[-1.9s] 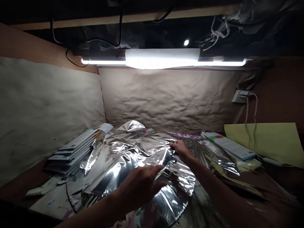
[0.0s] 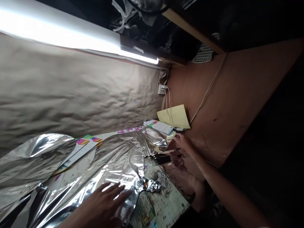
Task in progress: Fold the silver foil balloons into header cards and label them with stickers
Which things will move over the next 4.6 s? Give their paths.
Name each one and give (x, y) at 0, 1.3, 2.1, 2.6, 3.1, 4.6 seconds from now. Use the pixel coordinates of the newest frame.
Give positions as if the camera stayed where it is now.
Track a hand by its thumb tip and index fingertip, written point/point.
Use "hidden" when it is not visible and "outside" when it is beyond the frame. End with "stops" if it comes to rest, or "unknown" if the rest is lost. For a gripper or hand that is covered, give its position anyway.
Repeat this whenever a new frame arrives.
silver foil balloon: (121, 174) (142, 172) (135, 149) (126, 131) (161, 168) (185, 181)
silver foil balloon sheet: (176, 165) (190, 173) (147, 132) (130, 108) (186, 159) (166, 150)
left hand: (120, 217)/(133, 193) (200, 203)/(203, 193) (126, 135)/(126, 141) (120, 122)/(118, 118) (198, 203)/(198, 187) (203, 168)/(200, 176)

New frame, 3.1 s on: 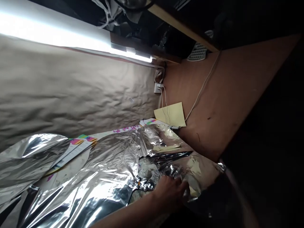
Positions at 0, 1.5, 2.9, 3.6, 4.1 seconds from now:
silver foil balloon: (154, 168) (177, 180) (78, 185) (68, 227) (74, 225)
silver foil balloon sheet: (178, 158) (161, 151) stops
left hand: (189, 201)/(190, 186) (194, 167)/(192, 175) (48, 196)/(28, 212) outside outside
right hand: (222, 160)/(209, 161) (208, 174)/(211, 164) (84, 201)/(83, 187) (109, 225)/(103, 200) (118, 218)/(113, 192)

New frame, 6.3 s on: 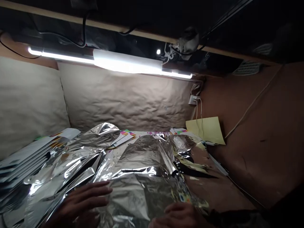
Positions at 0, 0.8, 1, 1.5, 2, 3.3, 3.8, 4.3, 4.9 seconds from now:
silver foil balloon: (143, 199) (152, 167) (152, 166) (152, 166) (145, 133) (143, 184) (142, 190) (139, 177) (143, 174)
left hand: (99, 209)/(111, 201) (134, 172)/(133, 155) (138, 188)/(139, 170) (135, 181)/(135, 161) (129, 128)/(130, 126) (118, 205)/(132, 193) (117, 209)/(127, 198) unknown

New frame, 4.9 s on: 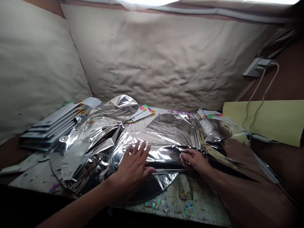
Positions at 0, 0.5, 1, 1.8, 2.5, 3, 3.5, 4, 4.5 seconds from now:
silver foil balloon: (161, 157) (156, 157) (160, 187) (153, 171) (152, 170) (164, 184) (167, 171) (160, 164) (165, 163)
left hand: (155, 169)/(152, 147) (153, 167)/(150, 146) (143, 163)/(147, 152) (137, 196)/(142, 182) (144, 184)/(149, 167) (151, 208)/(162, 182) (154, 174)/(155, 177) (156, 168)/(152, 144) (166, 177)/(163, 154)
right hand: (180, 153)/(180, 154) (160, 168)/(158, 150) (185, 195)/(171, 177) (161, 182)/(159, 186) (162, 181)/(168, 159) (175, 226)/(169, 194) (176, 170)/(180, 185) (170, 163)/(174, 164) (171, 170)/(172, 152)

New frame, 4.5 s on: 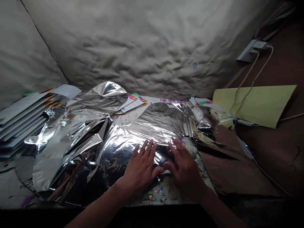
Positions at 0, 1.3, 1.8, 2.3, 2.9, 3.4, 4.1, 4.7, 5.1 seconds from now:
silver foil balloon: (161, 157) hidden hidden (158, 155) (158, 155) (158, 155) (158, 155) (153, 159) (181, 189)
white header card sleeve with rainbow stripe: (202, 103) (205, 99) (204, 99) (188, 81) (128, 113) (128, 114) (131, 130) (131, 123) (144, 136)
right hand: (166, 161)/(167, 143) (206, 98)/(207, 97) (205, 85)/(204, 87) (203, 82)/(201, 84) (163, 112)/(160, 109) (148, 119)/(143, 118) (144, 129)/(139, 126) (164, 183)/(156, 156) (205, 189)/(198, 181)

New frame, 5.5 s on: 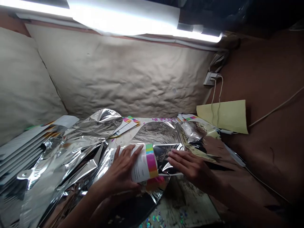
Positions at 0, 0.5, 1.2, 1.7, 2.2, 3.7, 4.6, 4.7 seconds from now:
silver foil balloon: (164, 158) (147, 145) hidden hidden hidden hidden hidden hidden
white header card sleeve with rainbow stripe: (138, 163) (129, 154) (128, 153) (143, 182) (139, 186) (149, 217) (151, 207) (150, 202)
left hand: (138, 186)/(143, 147) (135, 167)/(136, 140) (143, 167)/(134, 139) (139, 157)/(139, 142) (135, 157)/(136, 152) (136, 174)/(146, 174) (137, 174)/(137, 169) (137, 174)/(137, 167)
right hand: (179, 164)/(166, 159) (163, 152)/(158, 140) (146, 147)/(157, 129) (150, 157)/(142, 130) (142, 166)/(139, 164) (146, 181)/(145, 183) (147, 175)/(146, 174) (147, 173)/(145, 166)

